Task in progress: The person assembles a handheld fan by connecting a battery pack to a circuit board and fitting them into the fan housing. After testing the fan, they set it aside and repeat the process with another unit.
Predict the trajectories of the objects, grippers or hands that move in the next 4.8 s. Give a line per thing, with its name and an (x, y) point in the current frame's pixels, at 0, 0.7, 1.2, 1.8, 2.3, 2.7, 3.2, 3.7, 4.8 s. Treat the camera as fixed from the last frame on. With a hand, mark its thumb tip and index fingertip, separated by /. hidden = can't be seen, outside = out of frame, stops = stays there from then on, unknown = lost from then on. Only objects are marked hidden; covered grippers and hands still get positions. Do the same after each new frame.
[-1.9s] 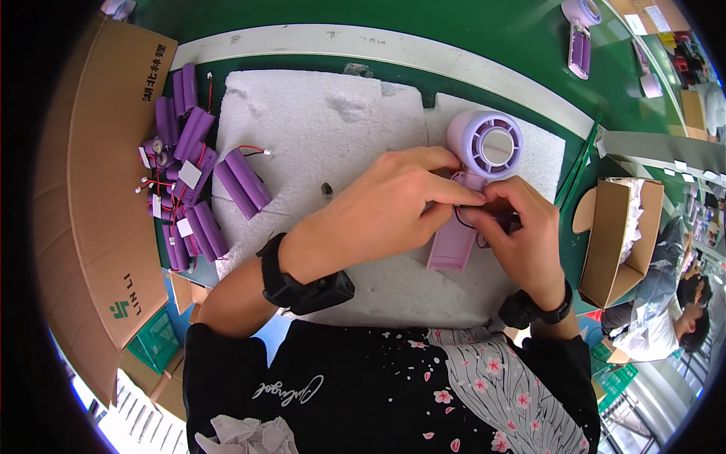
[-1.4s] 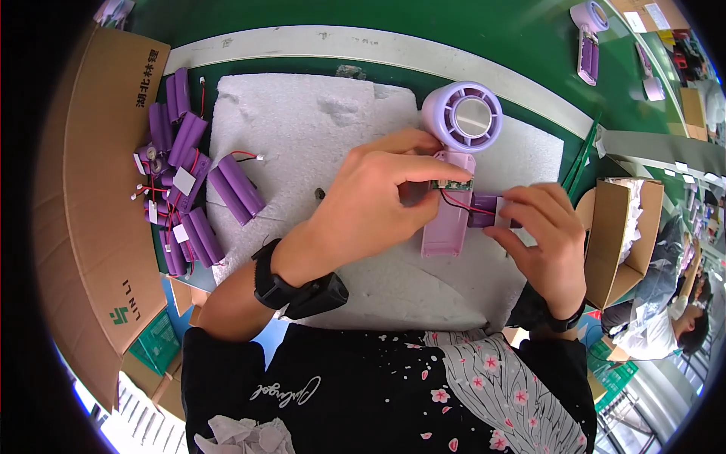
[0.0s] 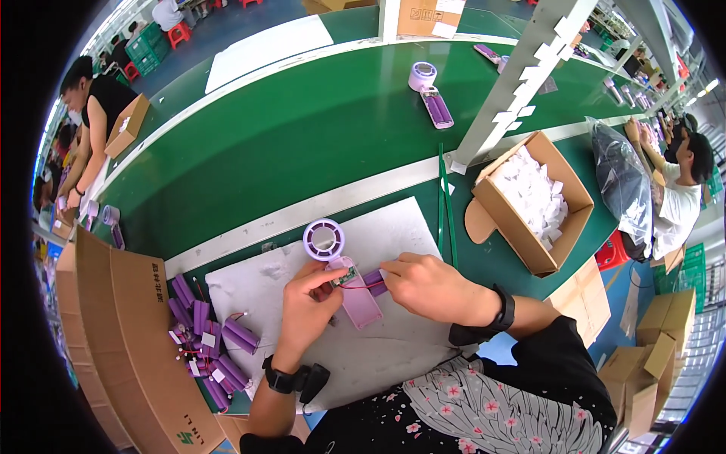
lavender handheld fan with open housing: (339, 267) (338, 267) (330, 264) (328, 260) (328, 262) (325, 263) (324, 265) (350, 267) (342, 104)
purple battery pack: (378, 281) (374, 283) (360, 298) (345, 296) (338, 295) (338, 294) (338, 298) (368, 302) (353, 119)
small green circuit board: (343, 277) (353, 273) (357, 273) (359, 269) (361, 273) hidden hidden hidden hidden
purple battery pack: (240, 336) (240, 336) (240, 336) (240, 336) (240, 336) (240, 336) (240, 336) (240, 336) (269, 338)
left hand: (338, 293)/(345, 270) (344, 286)/(351, 261) (346, 289)/(354, 265) (349, 287)/(355, 263) (349, 286)/(356, 263) (350, 287)/(356, 264) (371, 302)/(363, 262) (385, 291)/(380, 257) (270, 301)/(262, 290)
right hand: (402, 291)/(401, 283) (402, 284)/(379, 258) (415, 323)/(364, 278) (409, 337)/(364, 286) (396, 323)/(368, 289) (396, 320)/(376, 297) (388, 316)/(371, 279) (388, 281)/(384, 266) (360, 266)/(359, 263)

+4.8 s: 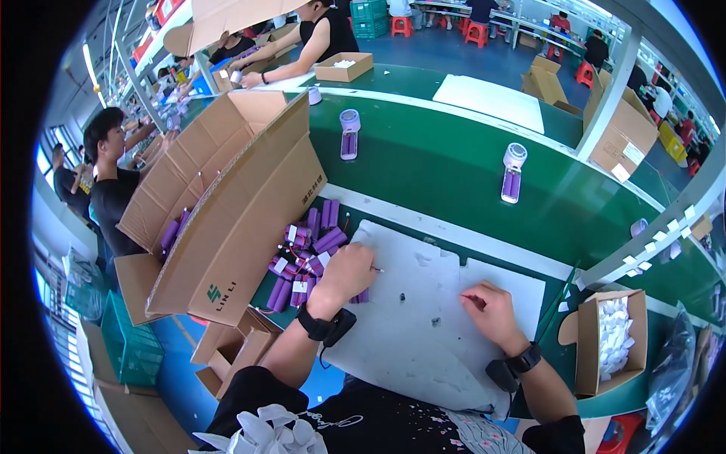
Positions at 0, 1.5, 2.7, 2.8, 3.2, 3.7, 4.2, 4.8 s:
purple battery pack: (358, 288) (484, 266) (485, 270) (484, 269) stops
left hand: (371, 269)/(372, 257) (496, 272)/(500, 274) (502, 278)/(502, 282) (501, 276)/(502, 282) stops
right hand: (463, 299)/(465, 297) (482, 295)/(481, 293) (489, 298)/(483, 298) (487, 297)/(482, 297) stops

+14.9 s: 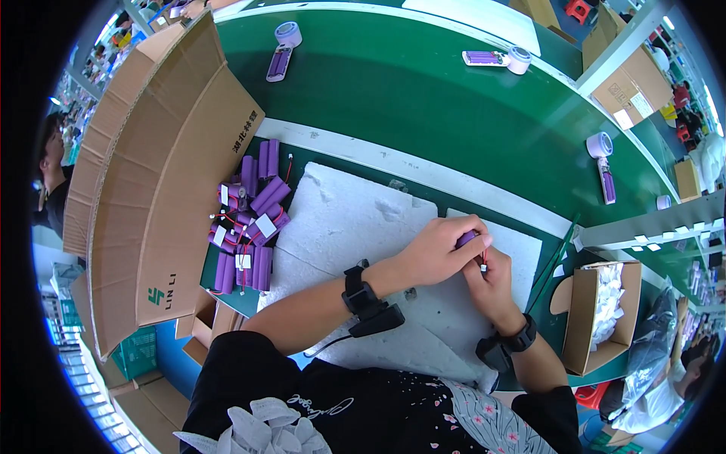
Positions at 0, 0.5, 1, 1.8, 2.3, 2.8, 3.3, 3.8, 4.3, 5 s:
purple battery pack: (466, 241) (467, 240) (467, 239) (467, 240) (467, 240) (467, 240) (453, 236) (420, 217) (451, 217) (460, 231)

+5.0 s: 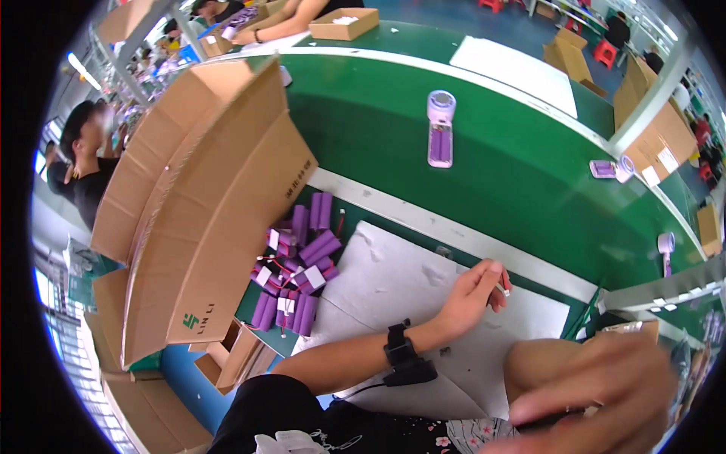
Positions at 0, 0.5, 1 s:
purple battery pack: (491, 295) (483, 299) (476, 301)

